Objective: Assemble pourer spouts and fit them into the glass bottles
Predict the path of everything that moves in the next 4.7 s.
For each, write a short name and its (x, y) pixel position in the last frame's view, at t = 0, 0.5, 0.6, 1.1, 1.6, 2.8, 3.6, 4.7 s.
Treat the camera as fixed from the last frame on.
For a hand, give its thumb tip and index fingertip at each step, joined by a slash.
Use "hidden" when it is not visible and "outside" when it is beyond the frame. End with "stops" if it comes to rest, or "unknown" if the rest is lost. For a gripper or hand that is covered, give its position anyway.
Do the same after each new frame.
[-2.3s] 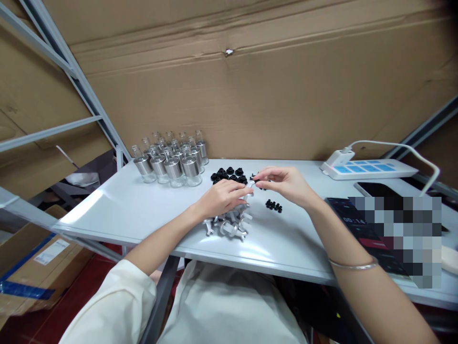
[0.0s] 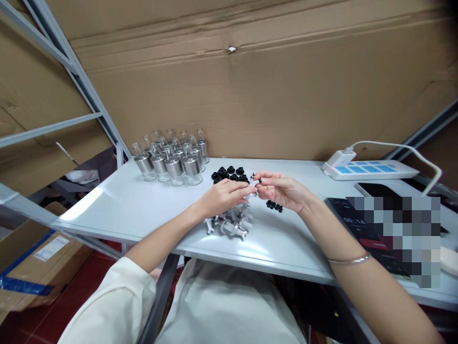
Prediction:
silver pourer spout: (253, 185) (251, 183) (250, 183) (249, 183) (256, 173) (257, 174) (249, 179) (245, 183)
round black stopper: (215, 176) (215, 176) (215, 176) (215, 176) hidden (222, 176) (239, 179) (239, 183)
left hand: (247, 200)/(254, 190) (245, 198)/(253, 185) (246, 198)/(251, 186) (247, 201)/(244, 187) (222, 182)/(226, 174) (224, 177)/(225, 173) (238, 182)/(235, 176) (240, 186)/(233, 180)
right hand: (260, 183)/(256, 180) (254, 180)/(250, 180) (252, 184)/(250, 182) (249, 182)/(250, 185) (258, 171)/(256, 173) (259, 174)/(262, 173) (251, 179)/(258, 179) (245, 184)/(248, 184)

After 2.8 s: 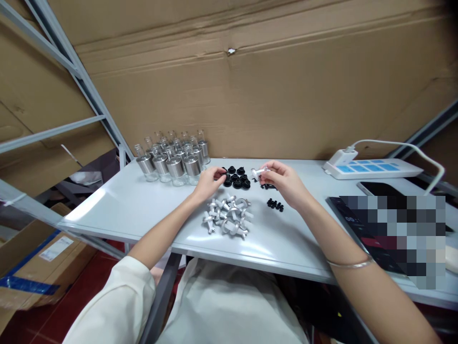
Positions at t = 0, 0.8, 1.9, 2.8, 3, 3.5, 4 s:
silver pourer spout: (257, 174) (249, 179) (246, 182) (242, 183) (242, 182) stops
round black stopper: (223, 176) (239, 179) (239, 182) (237, 183) (238, 182) (243, 181) (242, 183)
left hand: (225, 177)/(226, 173) (239, 182)/(235, 175) (240, 185)/(234, 180) (241, 187)/(236, 182) (241, 187)/(237, 182) (241, 186)/(241, 178) (243, 189)/(242, 181)
right hand: (259, 173)/(262, 173) (251, 179)/(258, 179) (245, 183)/(249, 184) (243, 185)/(247, 186) (242, 184)/(247, 186) (247, 178)/(247, 177) (244, 182)/(244, 181)

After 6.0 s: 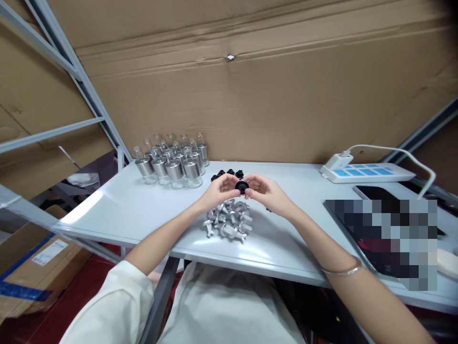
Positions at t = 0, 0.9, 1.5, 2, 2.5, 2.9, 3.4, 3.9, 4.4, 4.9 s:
left hand: (243, 193)/(237, 184) (240, 202)/(232, 189) (238, 202)/(232, 190) (237, 198)/(232, 188) (240, 192)/(234, 189) stops
right hand: (244, 191)/(242, 186) (243, 199)/(240, 193) (243, 201)/(241, 195) (240, 197)/(238, 191) (241, 196)/(240, 191) (241, 197)/(241, 191) (242, 199)/(246, 190) (245, 195)/(246, 185) stops

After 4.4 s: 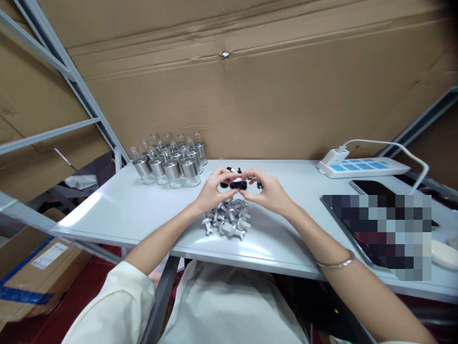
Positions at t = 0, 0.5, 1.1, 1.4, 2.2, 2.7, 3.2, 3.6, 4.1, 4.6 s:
silver pourer spout: (238, 179) (237, 177) (239, 181) (239, 181) (240, 181) (240, 182) (242, 182) (243, 185) (245, 192) (246, 192)
round black stopper: (238, 185) (238, 185) (239, 188) (238, 188) (239, 188) (239, 190) (239, 191) (240, 192) (241, 199) (242, 200)
small black tethered spout cap: hidden hidden (270, 185) (271, 186) (271, 178) (270, 171) (269, 175) (255, 175) (249, 182) (249, 183)
left hand: (237, 191)/(242, 176) (238, 191)/(242, 177) (239, 195)/(246, 183) (239, 195)/(246, 184) (239, 195)/(246, 184) (239, 195)/(247, 185) (239, 195)/(247, 185) (239, 197)/(247, 182) (239, 202)/(244, 172) (240, 204)/(247, 175)
right hand: (242, 190)/(241, 180) (242, 189)/(241, 183) (278, 182)/(274, 185) (276, 187)/(276, 189) (277, 178)/(278, 180) (268, 164)/(274, 171) (263, 166)/(267, 168) (255, 174)/(256, 170) (248, 179)/(249, 179) (247, 181)/(247, 180)

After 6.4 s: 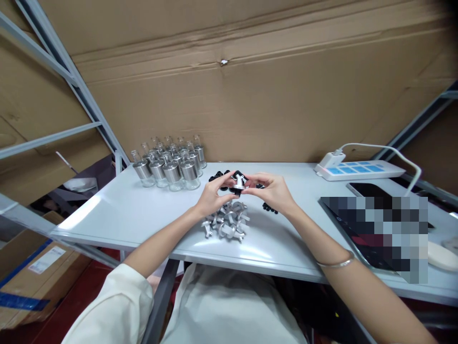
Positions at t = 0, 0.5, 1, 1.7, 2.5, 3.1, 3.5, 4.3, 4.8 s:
silver pourer spout: (239, 183) (238, 182) (238, 185) (239, 186) (246, 177) (248, 176) (247, 177) (233, 159) (211, 157)
round black stopper: (238, 191) (237, 191) (237, 193) (236, 193) (242, 182) (245, 181) (244, 182) (232, 166) (211, 164)
small black tethered spout cap: (239, 174) (238, 174) (237, 175) (243, 177) (251, 167) (253, 166) (251, 167) (237, 147) (212, 144)
glass bottle with steel sleeve: (190, 172) (190, 172) (190, 172) (190, 172) (190, 172) (190, 170) (200, 183) (214, 188) (212, 189)
left hand: (238, 198)/(235, 170) (239, 198)/(235, 171) (239, 198)/(234, 174) (237, 197)/(241, 174) (215, 171)/(210, 158) (193, 160)/(185, 152) (203, 161)/(198, 159) (219, 168)/(216, 163) (201, 160)/(220, 162)
right hand: (241, 192)/(240, 179) (241, 190)/(242, 182) (240, 191)/(247, 184) (240, 185)/(237, 183) (249, 172)/(246, 176) (252, 172)/(249, 174) (250, 172)/(248, 175) (236, 154)/(233, 159) (211, 150)/(211, 156)

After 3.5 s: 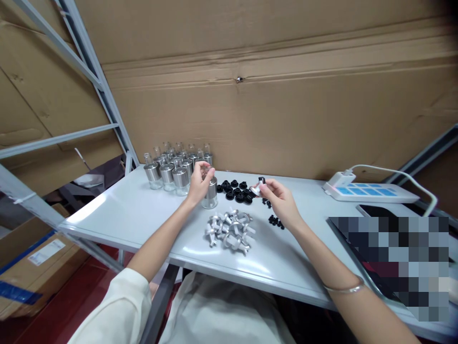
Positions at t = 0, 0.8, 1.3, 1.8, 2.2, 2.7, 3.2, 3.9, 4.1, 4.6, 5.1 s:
silver pourer spout: (257, 189) (245, 171) (223, 166) (219, 171) (219, 175) (219, 176) (220, 177) (205, 166) (198, 161) (194, 157) (194, 157)
round black stopper: (253, 194) (242, 177) (222, 173) (219, 177) (220, 180) (220, 181) (221, 182) hidden hidden hidden hidden
small black tethered spout cap: (262, 180) (250, 160) (226, 155) (220, 160) (219, 163) (218, 165) (219, 166) (205, 157) (196, 154) (191, 150) (190, 149)
glass bottle with steel sleeve: (209, 190) (222, 197) (221, 198) (219, 201) (219, 202) (219, 202) (219, 202) (207, 185) (201, 176) (198, 174) (197, 174)
left hand: (213, 169)/(208, 167) (229, 178)/(226, 172) (213, 169)/(230, 172) (212, 165)/(231, 175) (217, 168)/(228, 180) (217, 170)/(226, 181) (217, 172)/(229, 178) (210, 176)/(202, 163) (204, 176)/(195, 160) (196, 174)/(190, 156) unknown
right hand: (260, 184)/(257, 187) (247, 166)/(243, 170) (224, 160)/(222, 165) (218, 165)/(220, 171) (217, 170)/(219, 173) (218, 171)/(218, 174) (218, 173)/(219, 175) (205, 162)/(202, 160) (205, 167)/(202, 155) (228, 180)/(225, 172) (246, 182)/(245, 176)

